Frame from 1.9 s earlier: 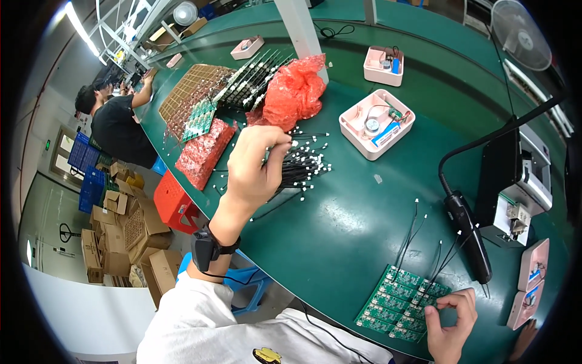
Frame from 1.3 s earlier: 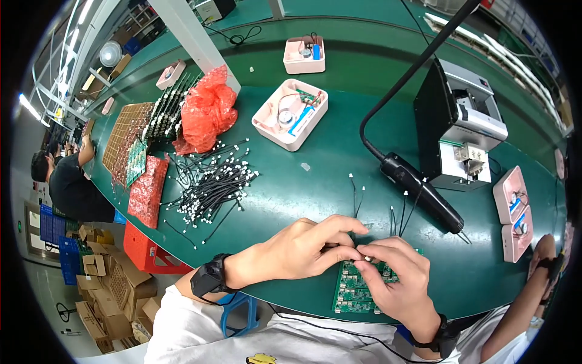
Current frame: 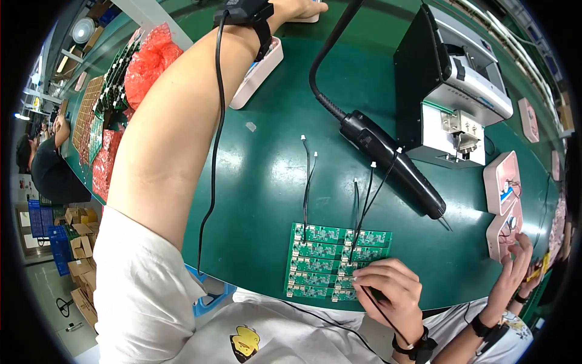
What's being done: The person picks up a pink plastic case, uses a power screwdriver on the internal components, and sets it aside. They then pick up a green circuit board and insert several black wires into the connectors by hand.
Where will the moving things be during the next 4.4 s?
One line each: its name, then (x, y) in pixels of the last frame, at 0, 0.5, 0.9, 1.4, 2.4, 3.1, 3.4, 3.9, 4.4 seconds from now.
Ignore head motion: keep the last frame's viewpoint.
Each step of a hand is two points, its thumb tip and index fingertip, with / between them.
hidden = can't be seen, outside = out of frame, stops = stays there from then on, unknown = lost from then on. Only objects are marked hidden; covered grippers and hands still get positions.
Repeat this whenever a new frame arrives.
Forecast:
pink plastic case with blue battery: (305, 11) (249, 20) (220, 64) (207, 74) stops
black wire with white connectors: (382, 312) (360, 304) (360, 308) (388, 267) hidden (357, 288) (351, 283) (350, 280) (344, 263)
left hand: (329, 5)/(294, 1) (246, 22)/(193, 7) (226, 85)/(180, 58) (210, 124)/(166, 83) (257, 207)/(315, 215) (305, 260)/(312, 186) (300, 271)/(322, 207) stops
right hand: (358, 283)/(362, 281) (351, 290)/(349, 285) (354, 286)/(352, 282) (356, 284)/(365, 280) (304, 268)/(292, 252) (324, 257)/(321, 251) (326, 264)/(319, 258) (324, 269)/(320, 261) (328, 264)/(335, 256)

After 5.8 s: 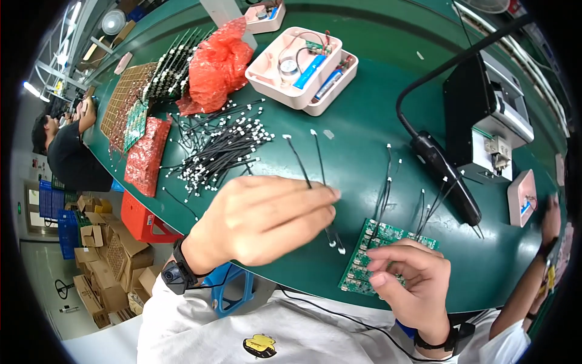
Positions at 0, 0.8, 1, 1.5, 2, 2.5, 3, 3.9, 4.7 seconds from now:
black wire with white connectors: (309, 187) (390, 294) (379, 281) (365, 254) (353, 229) (369, 206) stops
black wire with white connectors: (324, 182) (374, 199) (384, 228) (349, 201) (308, 169) (345, 174) (342, 156) (431, 266) (404, 264)
left hand: (304, 206)/(315, 196) (353, 194)/(361, 182) (364, 221)/(371, 203) (371, 244)/(374, 211) (311, 141)/(287, 117) (337, 182)/(331, 161) (315, 139)/(311, 140) (367, 269)/(381, 222) (372, 254)/(384, 230)
right hand: (366, 274)/(372, 262) (372, 288)/(374, 286) (373, 281)/(372, 279) (377, 278)/(387, 275) (371, 273)/(385, 272) (371, 270)/(383, 267) (368, 270)/(378, 266) (398, 302)/(405, 301) (400, 304)/(405, 300)

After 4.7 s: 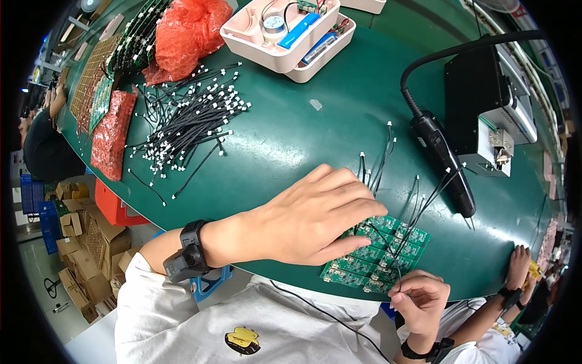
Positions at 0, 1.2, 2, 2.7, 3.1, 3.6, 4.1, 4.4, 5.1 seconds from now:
pink plastic case with blue battery: (363, 5) (363, 5) (366, 4) outside (258, 15) (258, 26) stops
black wire with white connectors: (393, 252) (472, 254) (472, 260) (469, 266) (420, 275) (389, 259) (400, 256) (397, 239) (400, 235)
left hand: (362, 244)/(377, 218) (463, 86)/(457, 67) (403, 14)/outside outside (262, 24)/outside (276, 45)/outside (163, 126)/(152, 110) (178, 133)/(174, 121) (168, 136)/(161, 130)
right hand: (389, 295)/(394, 291) (431, 266)/(433, 268) (445, 262)/(443, 262) (435, 267)/(436, 267) (384, 289)/(390, 288) (376, 286)/(385, 285) (383, 286)/(391, 285) (384, 282)/(397, 282) (376, 283)/(393, 278)

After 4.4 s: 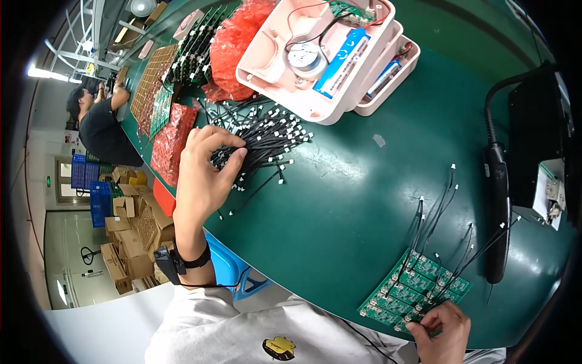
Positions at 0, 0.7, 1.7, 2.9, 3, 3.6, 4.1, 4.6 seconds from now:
black wire with white connectors: hidden (208, 159) outside (378, 354) (401, 345) (369, 352) (429, 294) (420, 287)
left hand: (239, 153)/(235, 142) (228, 160)/(221, 154) (362, 311)/(391, 294) (378, 307)/(397, 285) (377, 307)/(396, 285) (376, 303)/(400, 283) (377, 305)/(396, 286) (367, 312)/(392, 284)
right hand: (414, 323)/(427, 326) (409, 321)/(425, 320) (352, 343)/(352, 340) (378, 326)/(378, 317) (378, 326)/(380, 315) (381, 327)/(380, 323) (377, 314)/(398, 315) (382, 339)/(399, 340)

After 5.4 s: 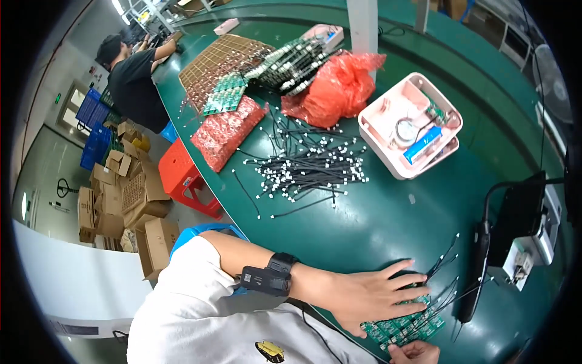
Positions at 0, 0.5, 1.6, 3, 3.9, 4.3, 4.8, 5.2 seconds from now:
pink plastic case with blue battery: (410, 125) (410, 125) (420, 126) (458, 298) (462, 298) (463, 300) (463, 298) (470, 288)
green circuit board panel: (401, 321) (407, 307) hidden hidden hidden hidden hidden hidden
left hand: (362, 334)/(417, 305) (335, 309)/(355, 287) (423, 142)/(393, 76) (430, 316)/(476, 278) (434, 315)/(477, 279) (435, 315)/(478, 279) (433, 315)/(476, 278) (439, 306)/(482, 266)
right hand: (400, 346)/(402, 357) (454, 332)/(455, 332) (461, 284)/(479, 272) unknown

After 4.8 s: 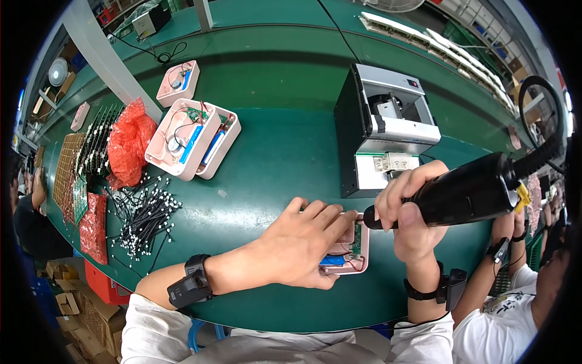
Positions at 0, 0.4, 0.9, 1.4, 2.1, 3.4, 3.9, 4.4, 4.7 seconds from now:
pink plastic case with blue battery: (183, 138) (183, 138) (183, 138) (183, 138) (191, 139) (326, 237) stops
pink plastic case with blue battery: (340, 244) (341, 231) (340, 231) (340, 231) (316, 60) stops
pink plastic case with blue battery: (178, 83) (178, 83) (178, 83) (178, 83) (178, 83) (247, 73) (251, 73) (325, 291) (319, 313)
black power screwdriver: (441, 196) (493, 171) (449, 236) (448, 250) (516, 198) (443, 195) (434, 189) (499, 175) (483, 260)
left hand: (330, 272)/(350, 214) (332, 260)/(346, 199) (334, 264)/(345, 199) (332, 260)/(344, 197) (203, 150)/(166, 119) (264, 90)/(232, 66) (264, 71)/(236, 64) (236, 300)/(275, 247) (274, 322)/(322, 301)
right hand: (405, 209)/(417, 187) (491, 162)/(484, 149) (414, 261)/(426, 221) (409, 266)/(419, 232) (511, 194)/(511, 165) (372, 209)/(399, 190) (370, 202)/(395, 186) (482, 165)/(490, 153) (466, 280)/(466, 234)

